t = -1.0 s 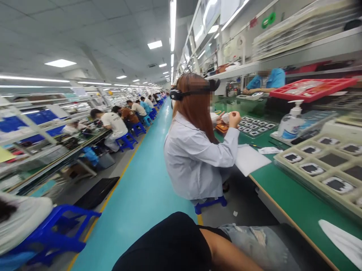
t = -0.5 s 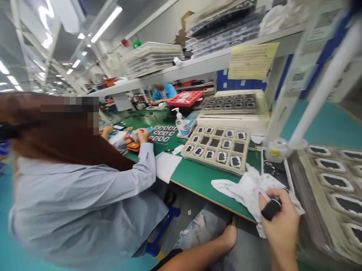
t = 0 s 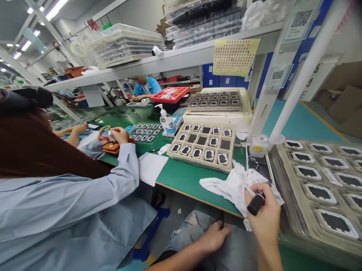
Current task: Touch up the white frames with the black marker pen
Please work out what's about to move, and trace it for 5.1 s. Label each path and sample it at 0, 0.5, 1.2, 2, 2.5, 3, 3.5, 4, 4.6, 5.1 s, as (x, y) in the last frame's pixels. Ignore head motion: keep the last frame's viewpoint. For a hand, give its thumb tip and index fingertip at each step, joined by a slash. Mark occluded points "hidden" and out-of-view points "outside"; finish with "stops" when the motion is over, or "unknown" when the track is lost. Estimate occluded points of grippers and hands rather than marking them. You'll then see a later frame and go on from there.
black marker pen: (257, 202) (260, 205) (259, 206) (261, 209) (261, 211) (262, 207) (258, 210) (251, 206) stops
white square frame: (214, 141) (214, 141) (216, 143) (219, 165) (224, 174) (229, 183) (228, 185) (228, 185) (229, 187) (230, 189)
stained white cloth: (238, 186) (238, 186) (238, 186) (243, 185) stops
left hand: (245, 232)/(243, 228) (210, 143)/(212, 145) (217, 144)/(213, 143) (225, 168)/(223, 165) (230, 178)/(229, 175) (233, 189)/(233, 186) (233, 191)/(233, 188) (233, 191)/(235, 188) (232, 193)/(236, 190) (233, 195)/(238, 193)
right hand: (247, 190)/(252, 195) (246, 191)/(252, 197) (245, 192)/(250, 199) (246, 199)/(248, 197) (246, 201)/(247, 196) (247, 200)/(251, 198) (243, 201)/(247, 210) (236, 198)/(242, 208) (237, 202)/(245, 207) (236, 197)/(246, 206)

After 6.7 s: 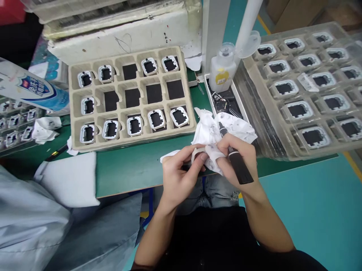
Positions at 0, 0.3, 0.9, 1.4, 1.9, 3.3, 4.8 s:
black marker pen: (234, 155) (233, 155) (230, 159) (247, 160) (248, 160) (243, 158) (232, 175)
white square frame: (200, 156) (200, 156) (201, 154) (193, 155) (189, 153) (185, 147) (189, 145)
stained white cloth: (216, 138) (216, 137) (216, 135) (221, 139) (219, 137) (217, 137) (220, 131)
left hand: (207, 154)/(207, 149) (207, 155)/(208, 149) (205, 156)/(209, 151) (201, 153)/(201, 152) (197, 149)/(196, 145) (192, 144)/(191, 143) (195, 143)/(197, 142)
right hand: (213, 152)/(228, 160) (212, 151)/(228, 160) (209, 153)/(225, 164) (228, 156)/(237, 164) (225, 154)/(236, 163) (219, 152)/(225, 143) (206, 161)/(217, 156)

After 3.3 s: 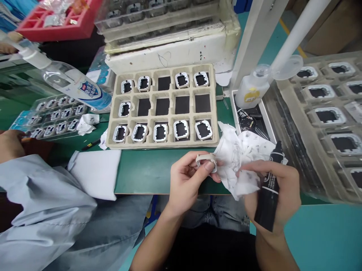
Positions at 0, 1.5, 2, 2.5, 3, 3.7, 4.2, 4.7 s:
black marker pen: (270, 188) (263, 210) (258, 199) (257, 198) (257, 197) (257, 197) (254, 201) (252, 205)
right hand: (241, 174)/(250, 166) (230, 184)/(245, 182) (227, 179)/(244, 184) (229, 177)/(243, 184) (229, 177)/(244, 185) (231, 178)/(245, 186) (224, 179)/(236, 188) (222, 179)/(229, 191)

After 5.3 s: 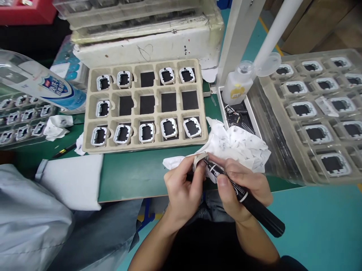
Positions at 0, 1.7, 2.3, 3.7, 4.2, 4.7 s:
black marker pen: (244, 196) hidden (246, 203) (244, 201) (258, 199) (266, 204)
white square frame: (201, 160) (200, 163) (201, 161) (202, 160) (158, 141) (145, 116)
left hand: (202, 164)/(205, 162) (208, 160)/(208, 159) (208, 158)/(209, 157) (208, 158)/(209, 156) (175, 143)/(169, 128) (151, 114)/(144, 98)

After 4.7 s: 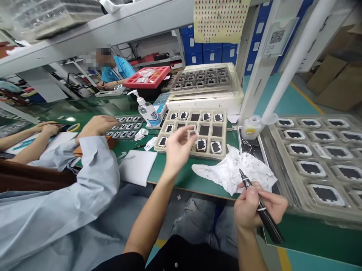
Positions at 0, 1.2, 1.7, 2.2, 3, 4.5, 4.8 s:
black marker pen: (261, 209) hidden hidden hidden (226, 184) stops
white square frame: (192, 135) (188, 133) (205, 165) (200, 164) (205, 167) stops
left hand: (196, 134)/(194, 127) (196, 132)/(194, 123) (207, 156)/(211, 155) (209, 163)/(205, 159) (210, 167)/(210, 164) stops

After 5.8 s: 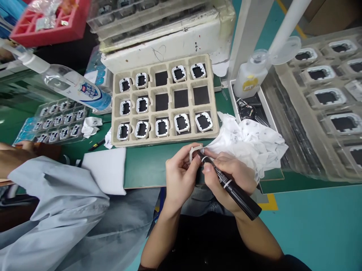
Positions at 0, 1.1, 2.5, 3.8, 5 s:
black marker pen: (228, 184) (230, 183) (237, 184) (236, 180) (241, 188)
right hand: (206, 165)/(208, 168) (208, 164)/(210, 168) (210, 167)/(216, 173) (212, 162)/(216, 169) (210, 172)/(213, 176)

